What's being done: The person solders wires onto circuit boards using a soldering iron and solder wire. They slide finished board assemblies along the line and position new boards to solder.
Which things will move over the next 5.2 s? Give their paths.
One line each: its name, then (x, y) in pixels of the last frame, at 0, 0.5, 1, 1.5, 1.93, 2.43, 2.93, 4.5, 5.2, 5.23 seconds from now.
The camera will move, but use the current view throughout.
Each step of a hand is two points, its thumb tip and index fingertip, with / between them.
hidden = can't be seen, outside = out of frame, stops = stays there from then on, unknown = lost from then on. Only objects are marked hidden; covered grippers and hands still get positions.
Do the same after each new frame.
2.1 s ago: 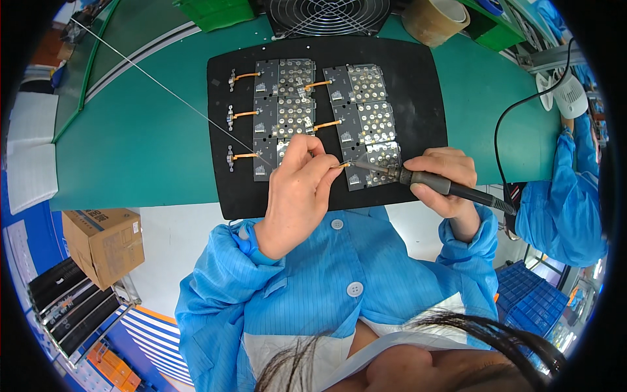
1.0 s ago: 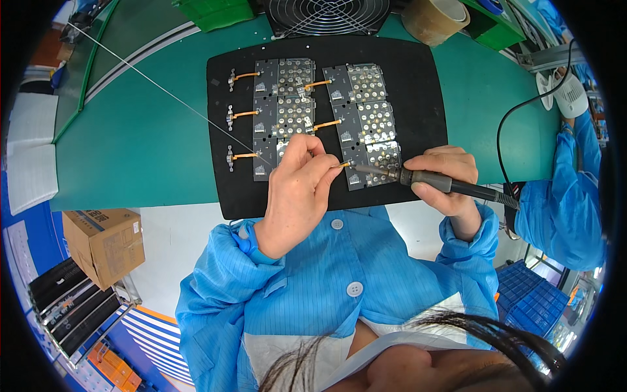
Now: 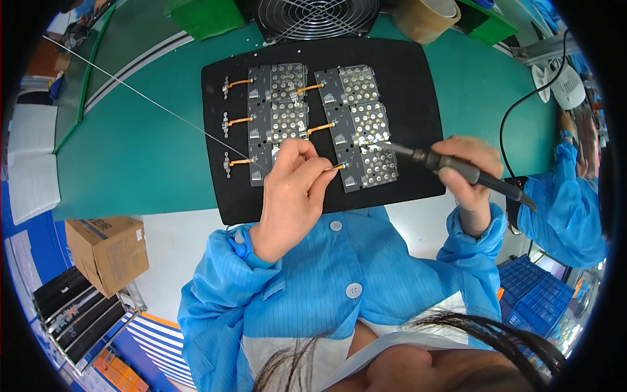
soldering iron: (453, 167) (479, 56) (428, 188) (425, 186) (426, 185) (426, 185) (425, 186) (453, 131) (401, 160) (405, 162)
solder wire: (171, 112) (161, 132) (164, 136) (165, 125) (170, 116) (172, 117) hidden (67, 140) (30, 152) (29, 153)
black tray with circuit boards: (320, 125) (320, 125) (320, 125) (320, 125) (320, 125) (320, 125) (320, 125) (315, 126) (224, 142) (215, 147)
left hand: (328, 172)/(326, 166) (311, 176)/(311, 175) (323, 179)/(322, 175) (325, 177)/(325, 173) (328, 174)/(326, 166) (330, 171)/(326, 167) unknown
right hand: (437, 179)/(435, 149) (462, 56)/(470, 35) (409, 195)/(407, 170) (406, 193)/(403, 168) (408, 193)/(405, 168) (408, 193)/(404, 169) (407, 194)/(403, 170) (441, 132)/(442, 114) (379, 161)/(377, 140) (385, 159)/(384, 138)

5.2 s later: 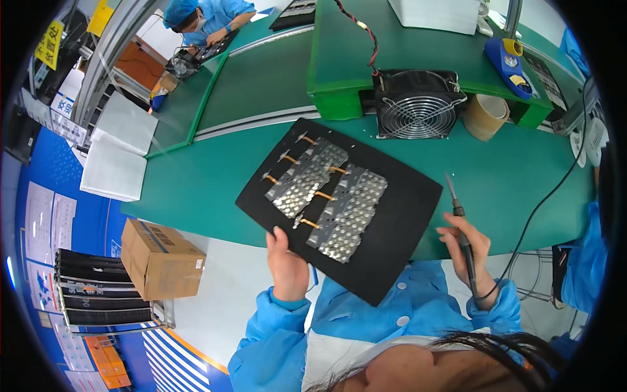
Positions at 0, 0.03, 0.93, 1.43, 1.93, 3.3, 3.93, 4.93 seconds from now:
soldering iron: (463, 235) (466, 237) (466, 225) (465, 230) (465, 226) (472, 226) stops
solder wire: (145, 145) (143, 145) (182, 111) (246, 80) (217, 92) (211, 101) (185, 122) (190, 101)
black tray with circuit boards: (339, 206) (331, 208) (251, 73) (288, 65) (300, 56) stops
black tray with circuit boards: hidden hidden hidden hidden hidden outside outside (245, 84)
left hand: (275, 227)/(278, 212) (267, 229)/(270, 214) (240, 106)/(228, 104) (286, 85)/(294, 91) (263, 95)/(279, 95) (263, 107)/(279, 106) (217, 134)/(227, 132) (220, 117)/(225, 119)
right hand: (447, 236)/(447, 219) (451, 235)/(452, 218) (461, 234)/(466, 213) (452, 238)/(459, 217) (453, 234)/(460, 213) (463, 228)/(465, 214) stops

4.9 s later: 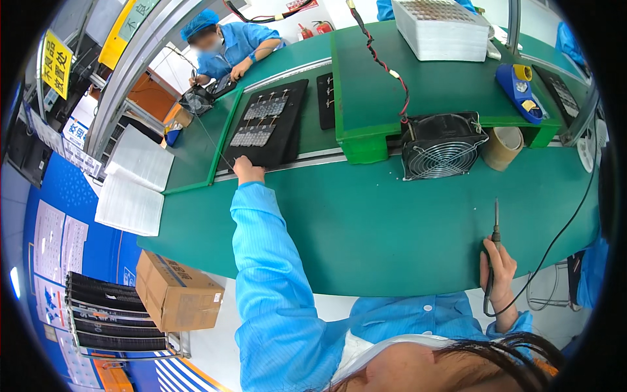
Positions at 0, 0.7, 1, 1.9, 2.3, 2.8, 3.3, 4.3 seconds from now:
solder wire: (211, 139) (203, 144) (204, 155) (264, 180) (193, 169) (199, 217) (208, 176) (231, 165)
black tray with circuit boards: (266, 123) (273, 118) (274, 119) (300, 221) (300, 221) (301, 223) (295, 221) (416, 261)
left hand: (242, 157)/(247, 159) (245, 153)/(251, 154) (246, 154)/(251, 156) (334, 294)/(353, 293) (217, 202)/(218, 198) (224, 207)/(223, 209) (231, 186)/(238, 192) (323, 252)/(326, 237)

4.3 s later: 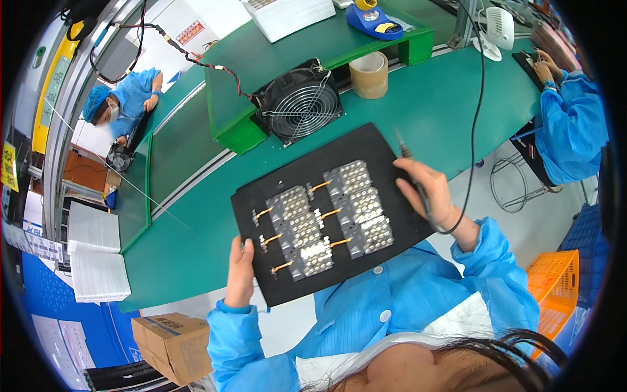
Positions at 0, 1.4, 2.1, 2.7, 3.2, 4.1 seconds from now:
soldering iron: (414, 176) (360, 165) (335, 178) (309, 149) (308, 163) outside
solder wire: (147, 196) (231, 146) (210, 182) (162, 241) (162, 240) (169, 223)
black tray with circuit boards: (331, 214) (332, 192) stops
left hand: (248, 240)/(249, 227) (333, 207)/(339, 205) (345, 229)/(353, 216) (251, 213)/(248, 208) (259, 213)/(255, 208) (229, 209)/(227, 210)
right hand: (403, 181)/(400, 162) (372, 207)/(354, 170) (357, 210)/(330, 191) (330, 171)/(313, 149) (323, 181)/(311, 164) outside

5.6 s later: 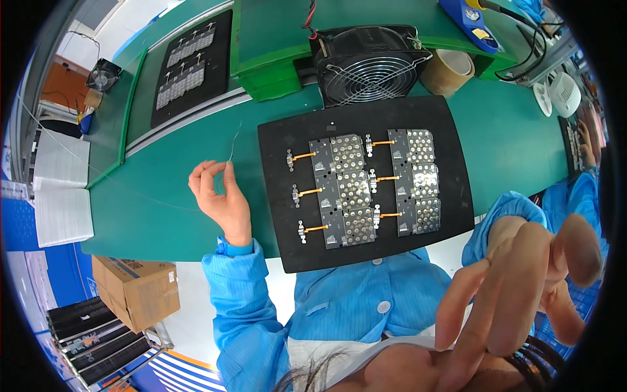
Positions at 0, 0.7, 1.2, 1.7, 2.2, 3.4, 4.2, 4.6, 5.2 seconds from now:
soldering iron: (498, 9) (498, 9) (498, 9) (498, 9) (498, 9) (498, 9) (494, 8) (527, 74) (491, 116)
solder wire: (137, 193) (136, 194) (137, 195) (139, 195) (145, 194) (142, 193) (118, 167) (127, 185) (130, 173)

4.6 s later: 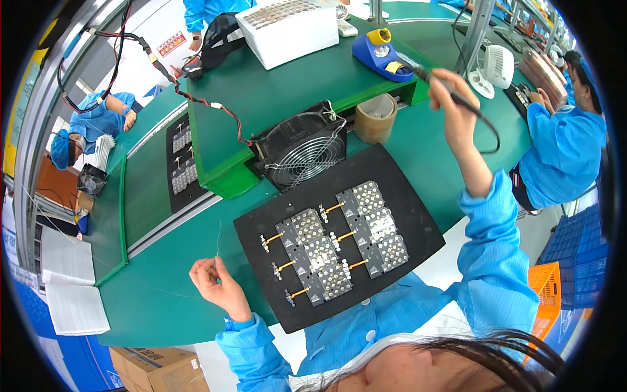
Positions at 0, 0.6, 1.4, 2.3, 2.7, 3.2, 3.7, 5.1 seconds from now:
soldering iron: (441, 86) (418, 146) (316, 230) (313, 231) (312, 231) (311, 230) (311, 226) (401, 175)
solder wire: (137, 281) (139, 272) hidden (174, 256) (174, 254) (182, 245) (184, 246) (156, 258)
right hand: (430, 85)/(430, 72) (415, 146)/(412, 127) (325, 235)/(315, 219) (322, 237)/(311, 222) unknown

